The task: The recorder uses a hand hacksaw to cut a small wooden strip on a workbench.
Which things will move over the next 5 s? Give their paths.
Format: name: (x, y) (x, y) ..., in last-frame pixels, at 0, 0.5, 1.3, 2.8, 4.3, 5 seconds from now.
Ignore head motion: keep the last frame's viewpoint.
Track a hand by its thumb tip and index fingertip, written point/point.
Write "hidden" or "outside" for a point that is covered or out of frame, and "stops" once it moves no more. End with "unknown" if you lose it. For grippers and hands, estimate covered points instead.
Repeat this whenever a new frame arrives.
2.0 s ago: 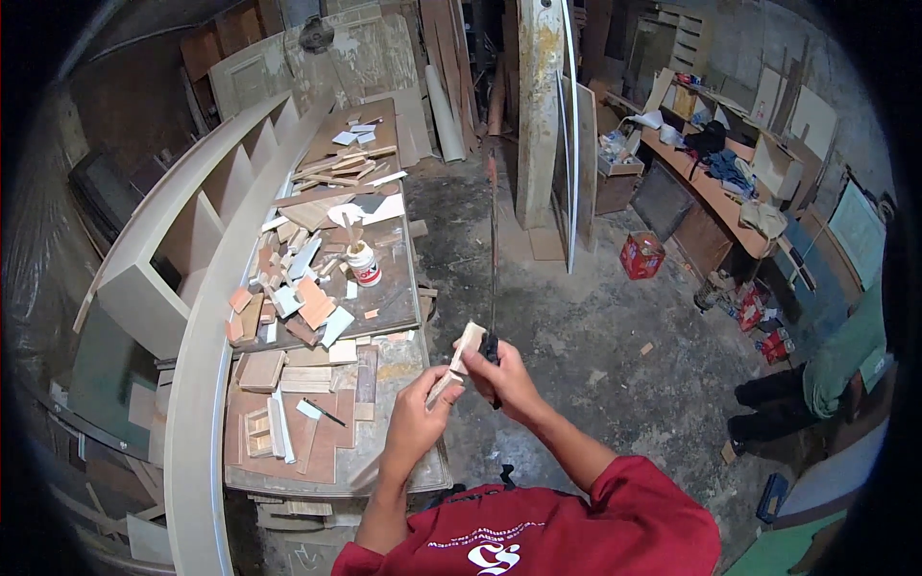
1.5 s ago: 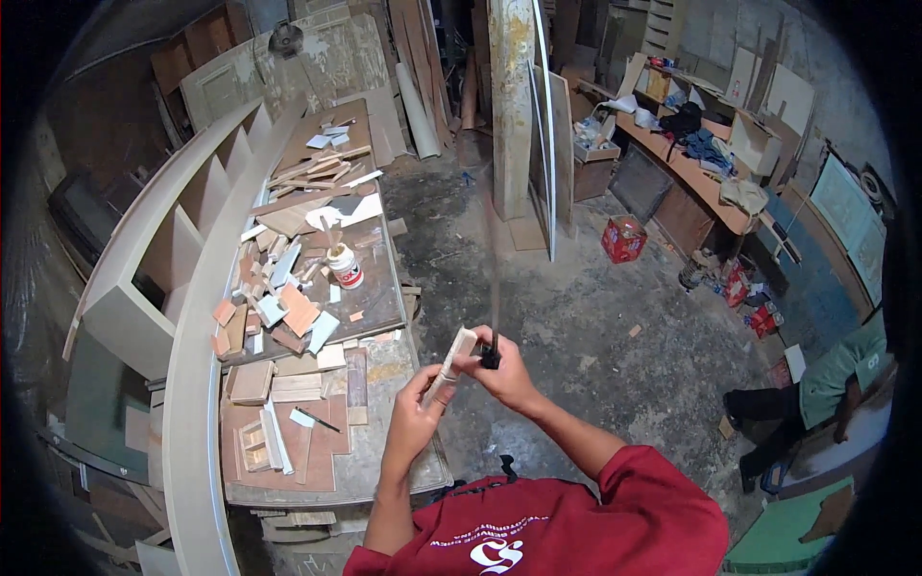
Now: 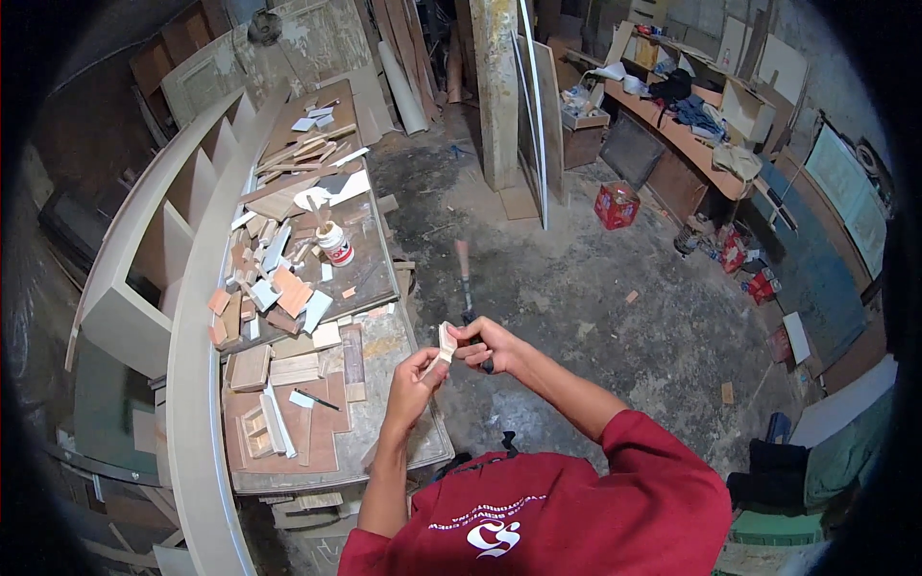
hand hacksaw with black handle: (468, 298) (447, 276) (452, 273) (481, 238) (498, 311) (499, 312)
short pale wooden block: (447, 340) (445, 345) (443, 350) (440, 325) (393, 404) (378, 397)
long wooden strip: (435, 366) (438, 370) (436, 379) (387, 363) (395, 447) (377, 439)
left hand: (442, 363)/(446, 358) (441, 374)/(447, 367) (438, 392)/(446, 376) (394, 370)/(393, 357) (385, 418)/(383, 396) (367, 409)/(368, 389)
right hand: (451, 329)/(459, 336) (451, 330)/(453, 352) (452, 336)/(449, 364) (444, 327)/(447, 316) (396, 420)/(399, 397) (380, 417)/(384, 391)

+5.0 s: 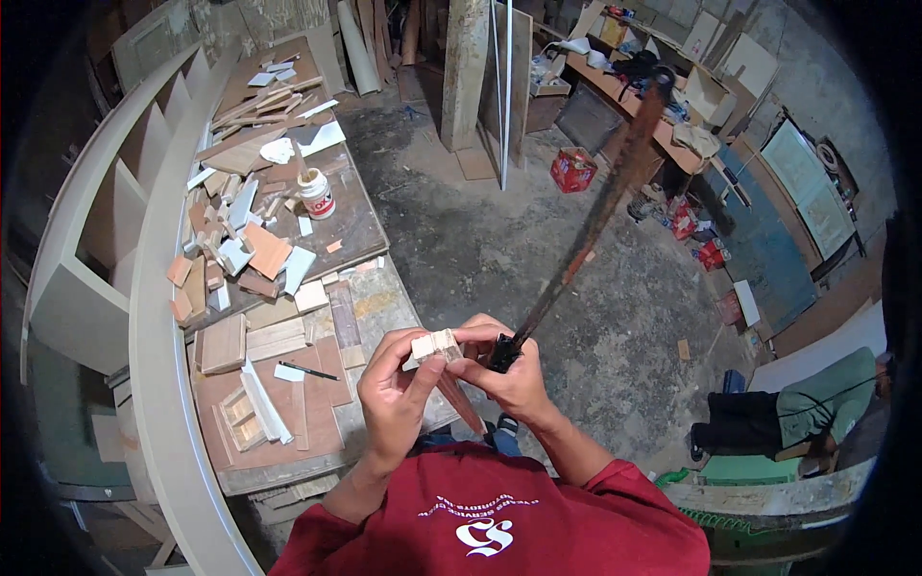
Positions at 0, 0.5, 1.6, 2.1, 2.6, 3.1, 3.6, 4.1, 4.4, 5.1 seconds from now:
hand hacksaw with black handle: (583, 242) (480, 213) (431, 247) (445, 240) (436, 241) (427, 266) (431, 304) (442, 319) (446, 306) (444, 270)
short pale wooden block: (448, 346) (401, 321) (404, 346) (426, 372) (428, 386) (428, 383) (425, 383) (426, 384) (435, 387) (450, 391)
long wooden strip: (455, 395) (430, 375) (443, 396) (448, 393) (433, 379) (481, 368) (482, 366) (485, 365) (482, 373) (426, 393)
left hand: (442, 360)/(432, 338) (382, 319)/(389, 303) (412, 371)/(388, 316) (435, 395)/(418, 349) (420, 407)/(410, 374) (404, 394)/(395, 389) (397, 373)/(396, 385) (388, 368)/(396, 380) (362, 356)/(359, 342) (449, 413)/(449, 377)
right hand: (451, 369)/(450, 338) (426, 321)/(409, 305) (426, 353)/(427, 336) (448, 382)/(449, 352) (449, 395)/(459, 360) (448, 398)/(459, 354) (445, 394)/(461, 352) (446, 399)/(467, 356) (455, 398)/(470, 359) (465, 403)/(461, 365)

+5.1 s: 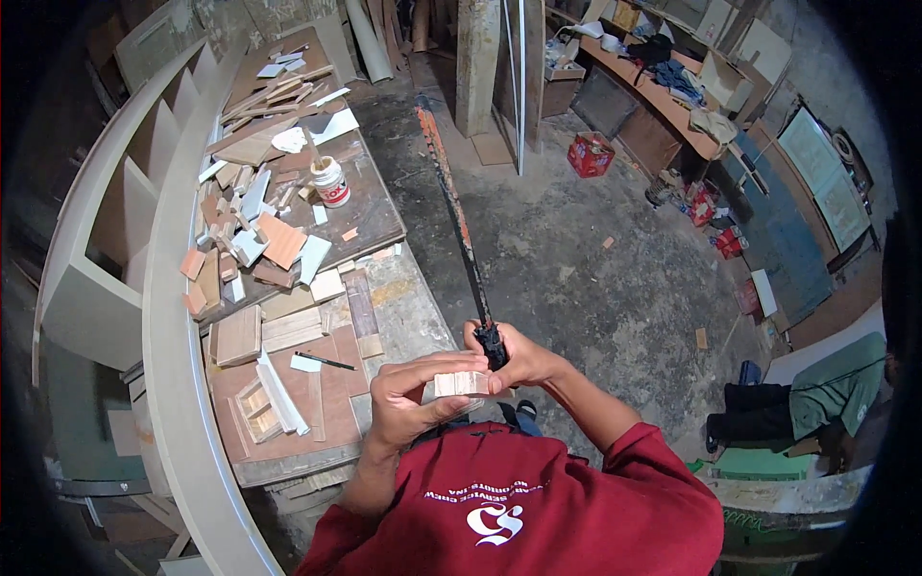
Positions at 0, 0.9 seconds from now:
hand hacksaw with black handle: (467, 256) (446, 313)
short pale wooden block: (473, 383) (451, 359)
long wooden strip: (448, 384) (514, 350)
left hand: (472, 406)/(473, 369) (439, 369)/(443, 350)
right hand: (488, 395)/(483, 355) (460, 361)/(465, 343)

